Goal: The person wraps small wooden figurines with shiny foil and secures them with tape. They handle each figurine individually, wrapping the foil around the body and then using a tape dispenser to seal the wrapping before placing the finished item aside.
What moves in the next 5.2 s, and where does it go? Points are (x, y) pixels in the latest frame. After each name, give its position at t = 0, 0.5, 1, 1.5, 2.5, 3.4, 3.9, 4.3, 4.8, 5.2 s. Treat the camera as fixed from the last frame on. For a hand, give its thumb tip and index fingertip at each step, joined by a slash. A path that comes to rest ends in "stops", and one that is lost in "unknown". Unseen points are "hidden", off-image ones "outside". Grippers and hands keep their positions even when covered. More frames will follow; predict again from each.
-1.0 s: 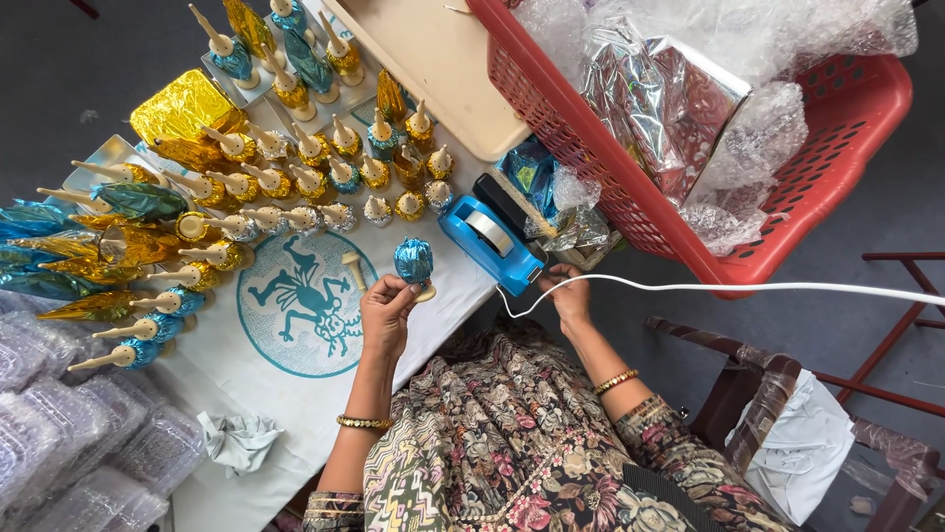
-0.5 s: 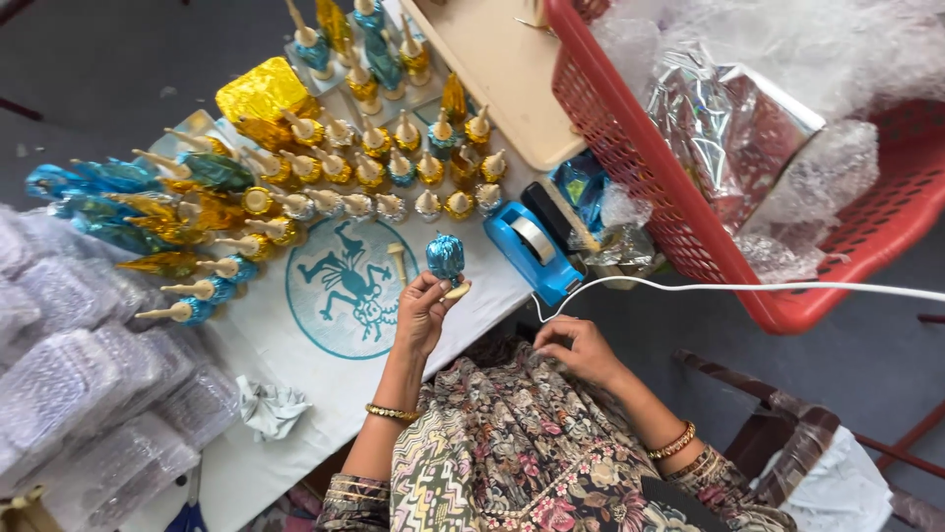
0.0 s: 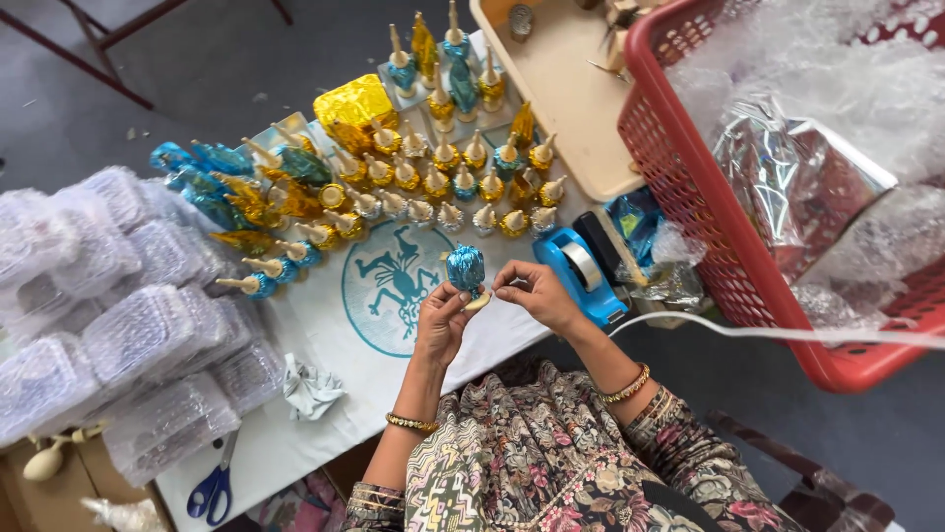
blue foil-wrapped wooden figurine: (467, 270) (463, 279) (471, 268) (470, 258) (478, 285) (448, 275) (388, 289) (383, 295) (377, 300) (372, 300)
pointed wooden top piece: (446, 260) (446, 260) (446, 260) (446, 260) (446, 260) hidden hidden (393, 276) (378, 274) (383, 270)
left hand: (464, 292)/(462, 293) (460, 301)/(456, 300) (464, 292)/(461, 292) (476, 288)/(465, 278) (490, 300)/(487, 285) (456, 303)/(423, 280) (406, 298)/(377, 281) (408, 301)/(364, 278) (392, 306)/(356, 287) (382, 305)/(369, 294)
right hand: (498, 290)/(498, 286) (478, 295)/(480, 290) (473, 286)/(475, 273) (477, 276)/(479, 264) (499, 273)/(498, 260) (460, 294)/(457, 262) (462, 278)/(447, 274) (389, 284)/(383, 275) (376, 281)/(372, 272) (380, 278)/(377, 270)

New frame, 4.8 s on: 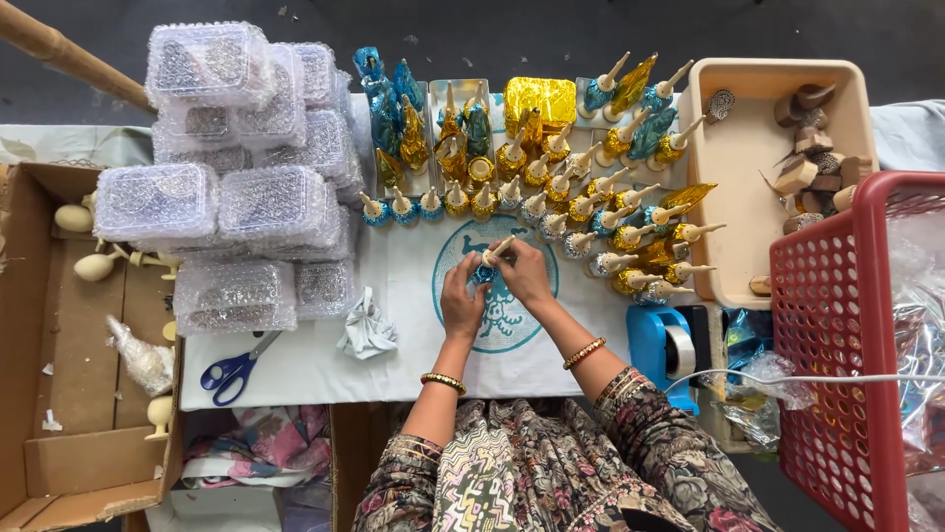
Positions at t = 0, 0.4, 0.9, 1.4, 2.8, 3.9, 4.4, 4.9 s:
pointed wooden top piece: (498, 251) (499, 250) (486, 259) (505, 262) (507, 263) (485, 266) stops
left hand: (490, 286)/(472, 252) (483, 280)/(481, 265) (478, 284)/(482, 274) (479, 273)/(473, 259) (491, 282)/(472, 257) (492, 280)/(482, 259) stops
right hand: (491, 256)/(491, 246) (491, 255)/(491, 247) (483, 263)/(483, 257) (493, 265)/(494, 256) (497, 264)/(499, 256) (487, 270)/(488, 264) (483, 280)/(489, 259) (488, 275)/(495, 257)

